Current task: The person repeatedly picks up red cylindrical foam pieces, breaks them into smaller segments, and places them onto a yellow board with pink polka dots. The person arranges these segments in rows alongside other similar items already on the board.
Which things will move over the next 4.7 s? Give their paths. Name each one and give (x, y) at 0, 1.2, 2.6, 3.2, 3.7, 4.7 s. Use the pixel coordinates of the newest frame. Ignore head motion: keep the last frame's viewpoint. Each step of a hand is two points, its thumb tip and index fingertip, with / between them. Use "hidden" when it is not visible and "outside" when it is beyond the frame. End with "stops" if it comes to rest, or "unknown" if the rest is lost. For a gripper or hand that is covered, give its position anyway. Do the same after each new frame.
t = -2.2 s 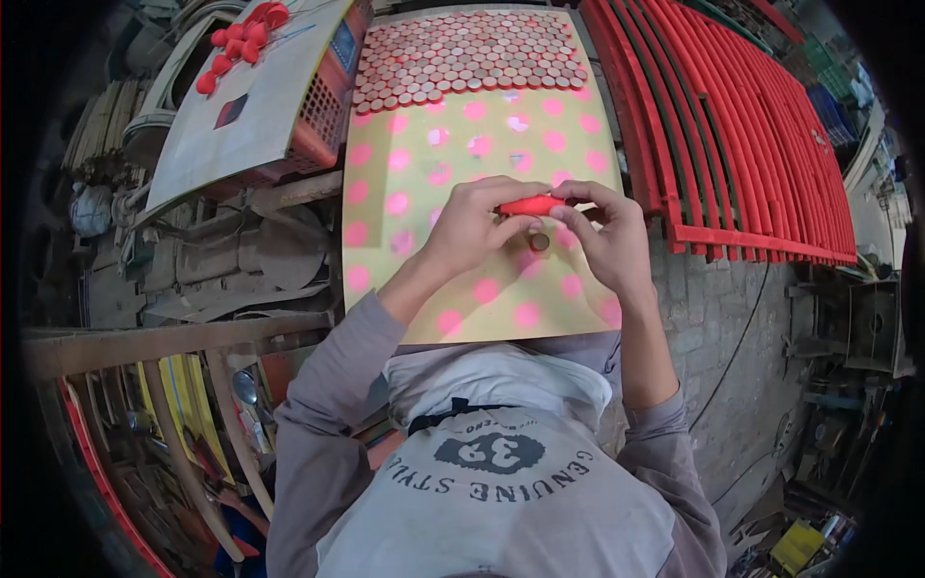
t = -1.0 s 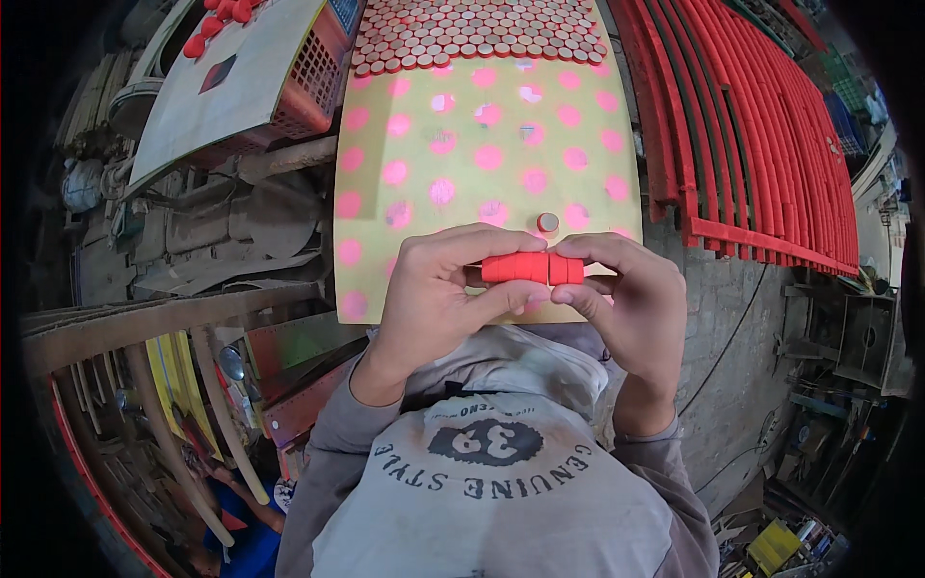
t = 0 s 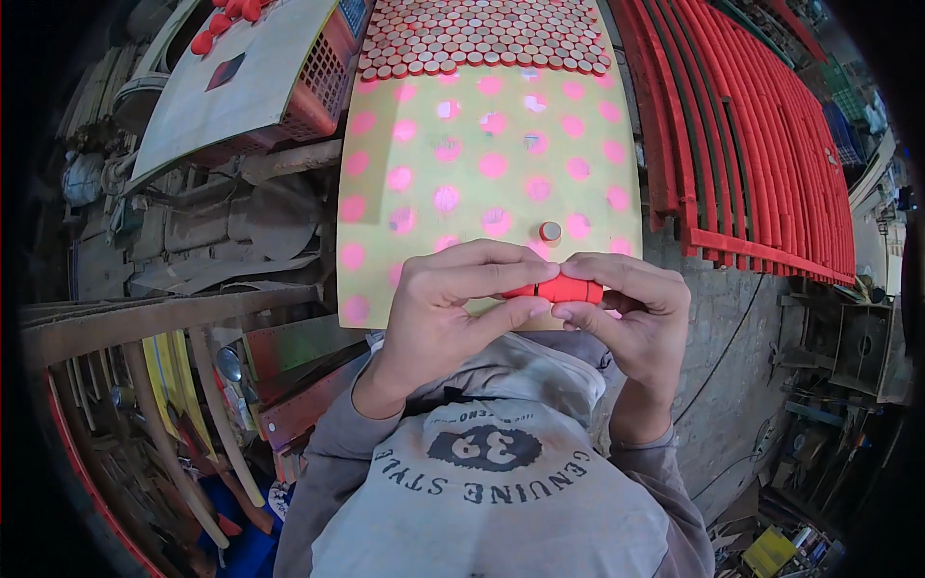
red segmented foam cylinder: (556, 289) (542, 276) (553, 275) (548, 277) (540, 280) (544, 271)
left hand: (531, 310)/(539, 267) (521, 289)/(529, 240) (519, 293)/(526, 265) (519, 297)/(513, 240) (511, 286)/(508, 241) (514, 284)/(514, 247)
right hand: (561, 304)/(565, 267) (568, 285)/(565, 258) (552, 293)/(559, 253) (548, 296)/(555, 255) (553, 295)/(567, 260) (554, 283)/(567, 252)

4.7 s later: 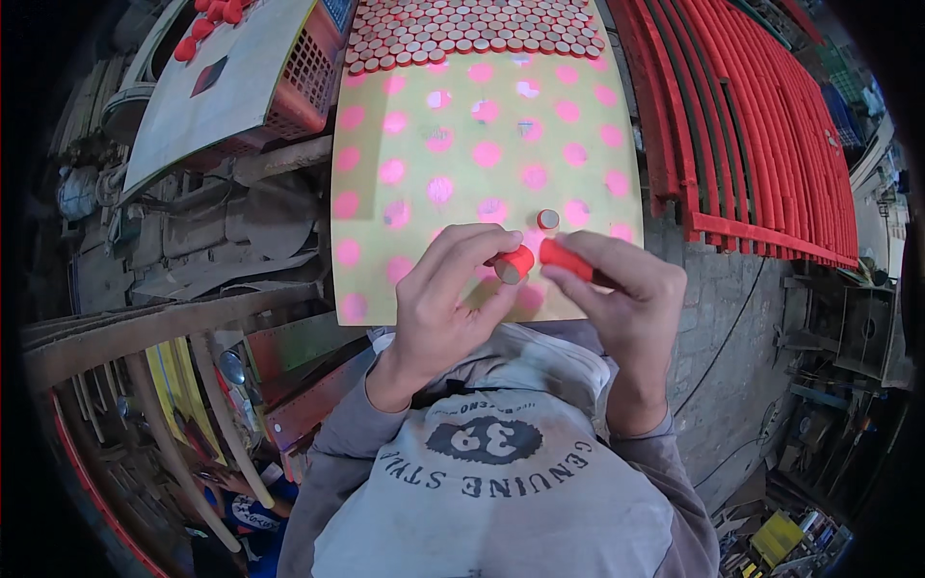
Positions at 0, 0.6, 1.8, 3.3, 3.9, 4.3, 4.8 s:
red segmented foam cylinder: (543, 262) (540, 276) (382, 277) (468, 256) (458, 244) (417, 222) (423, 161)
left hand: (513, 276)/(511, 238) (519, 292)/(533, 259) (396, 286)/(391, 253) (464, 267)/(472, 223) (454, 260)/(461, 234) (424, 238)/(414, 201) (436, 175)/(423, 131)
right hand: (555, 274)/(567, 241) (546, 290)/(542, 250) (496, 65)/(497, 48) (477, 292)/(460, 241) (517, 120)/(522, 106) (522, 65)/(542, 51) (541, 72)/(551, 49)

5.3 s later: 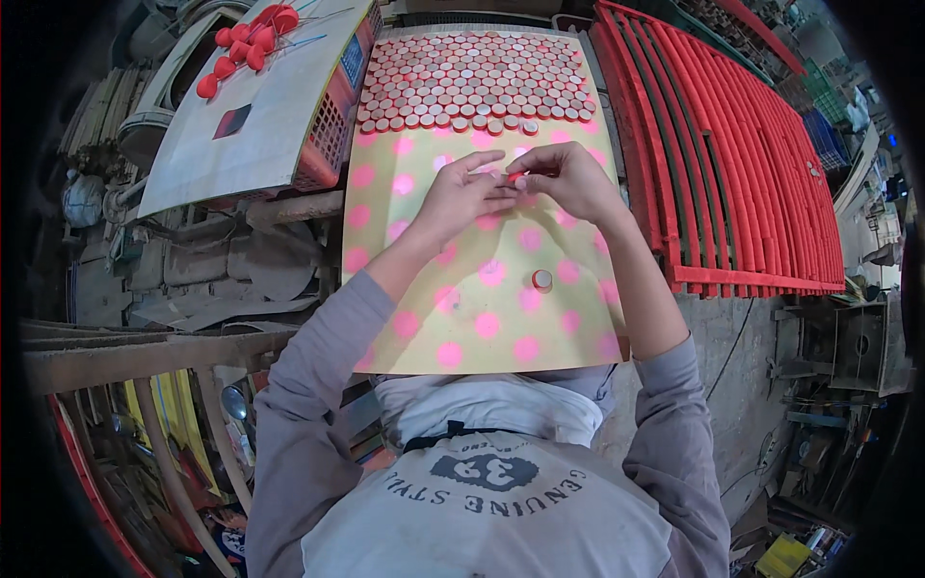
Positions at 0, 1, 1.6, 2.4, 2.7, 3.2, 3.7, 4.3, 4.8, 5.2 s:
red segmented foam cylinder: (517, 181) (540, 132) hidden hidden hidden hidden hidden hidden hidden hidden
left hand: (497, 174)/(501, 158) (492, 174)/(487, 149) (474, 166)/(470, 149) (422, 133)/(379, 90) (424, 131)/(388, 91) (426, 137)/(379, 90) (396, 135)/(368, 98) (379, 139)/(365, 100) (381, 135)/(363, 99) (413, 137)/(392, 95)
right hand: (520, 178)/(513, 168) (526, 133)/(528, 126) (489, 133)/(491, 127) (506, 130)/(513, 120) (507, 131)/(516, 122) (492, 134)/(509, 125) (428, 138)/(430, 87) (406, 140)/(411, 88) (401, 133)/(407, 87) (546, 96)/(552, 81)

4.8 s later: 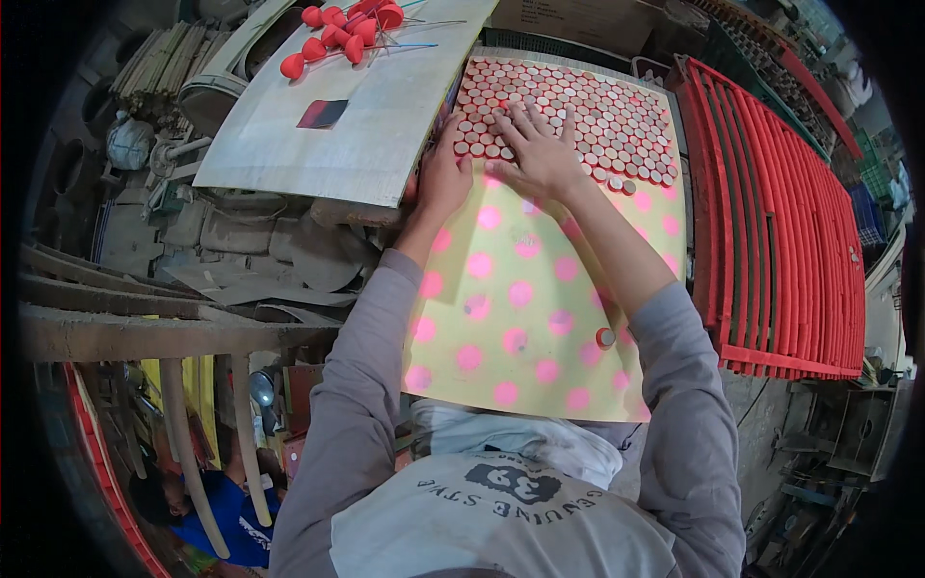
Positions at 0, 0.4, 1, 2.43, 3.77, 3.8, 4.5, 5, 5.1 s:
short red foam segment: (604, 337) (604, 337) (604, 337) (604, 337) (579, 351) (573, 361) (554, 378) (575, 407) (576, 405)
left hand: (467, 156)/(456, 115) (502, 166)/(489, 119) (567, 211)/(571, 174) (560, 204)/(560, 169) (586, 353)/(597, 333) (578, 366)/(588, 346) (561, 384)/(560, 375) (585, 385)/(582, 412) (578, 374)/(580, 413)
right hand: (489, 159)/(502, 112) (636, 153)/(643, 139) (610, 184)/(627, 178) (612, 181)/(629, 175) (593, 361)/(603, 338) (586, 374)/(596, 353) (568, 408)/(573, 380) (588, 427)/(605, 397) (587, 426)/(606, 396)

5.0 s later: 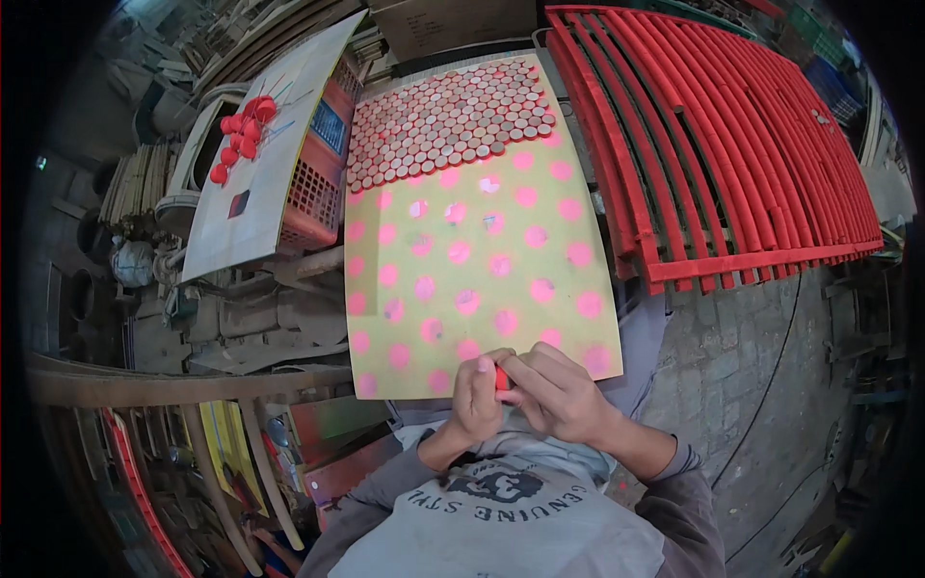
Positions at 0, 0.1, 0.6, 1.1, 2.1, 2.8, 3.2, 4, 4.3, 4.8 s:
short red foam segment: (502, 379) (508, 378) (495, 344) (529, 141) (561, 139) (554, 138) hidden hidden hidden hidden
left hand: (482, 351)/(509, 382) (488, 344)/(512, 384) (460, 316)/(507, 344) (476, 373)/(495, 366) (471, 373)/(474, 374) (472, 373)/(475, 374) (421, 323)/(422, 320) (469, 176)/(455, 125) (469, 176)/(453, 123) (455, 161)/(435, 111)
right hand: (506, 395)/(503, 359) (509, 395)/(506, 358) (493, 361)/(478, 330) (533, 145)/(530, 139) (544, 147)/(560, 133) (544, 148)/(554, 135) (522, 128)/(530, 104) (490, 166)/(485, 117) (490, 167)/(485, 116) (486, 158)/(475, 111)

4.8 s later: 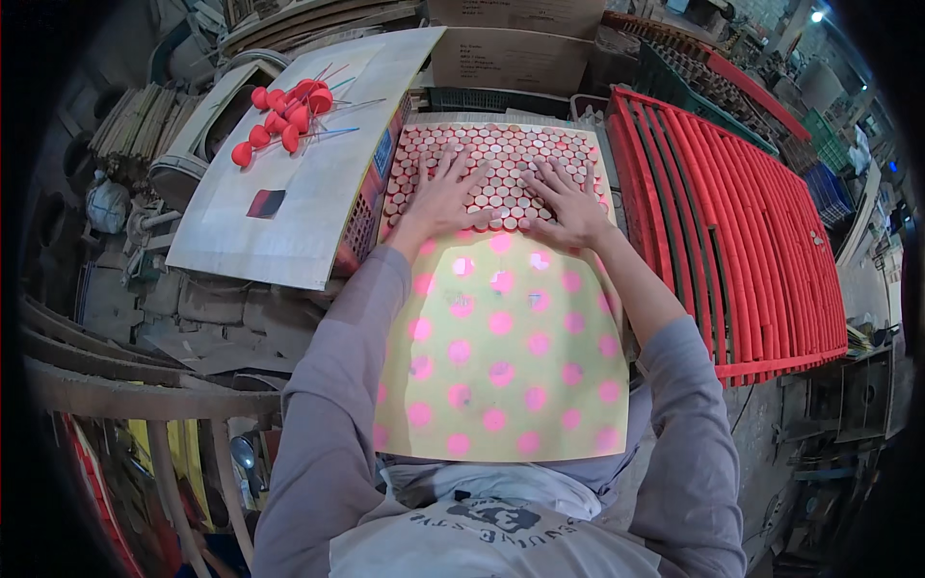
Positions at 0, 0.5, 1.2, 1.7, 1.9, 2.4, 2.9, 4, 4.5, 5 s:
red segmented foam cylinder: hidden hidden hidden hidden hidden (621, 357) (513, 404) (496, 395) (456, 397) (435, 397)
short red foam piece: hidden hidden hidden hidden hidden (654, 394) (566, 417) hidden (597, 235) (598, 227)
left hand: (496, 221)/(486, 163) (494, 224)/(488, 168) (504, 195)/(505, 146) (486, 269)/(499, 233) (491, 306)/(509, 271) (612, 374)/(624, 320) (523, 408)/(516, 384) (486, 386)/(502, 381) (446, 387)/(461, 382) (421, 387)/(438, 383)
right hand: (527, 227)/(526, 176) (522, 230)/(521, 181) (694, 180)/(712, 186) (694, 178)/(704, 188) (705, 167)/(711, 190) (624, 322)/(600, 358) (565, 350)/(552, 394) (565, 299)/(583, 302) (599, 239)/(605, 229) (602, 232)/(603, 226)

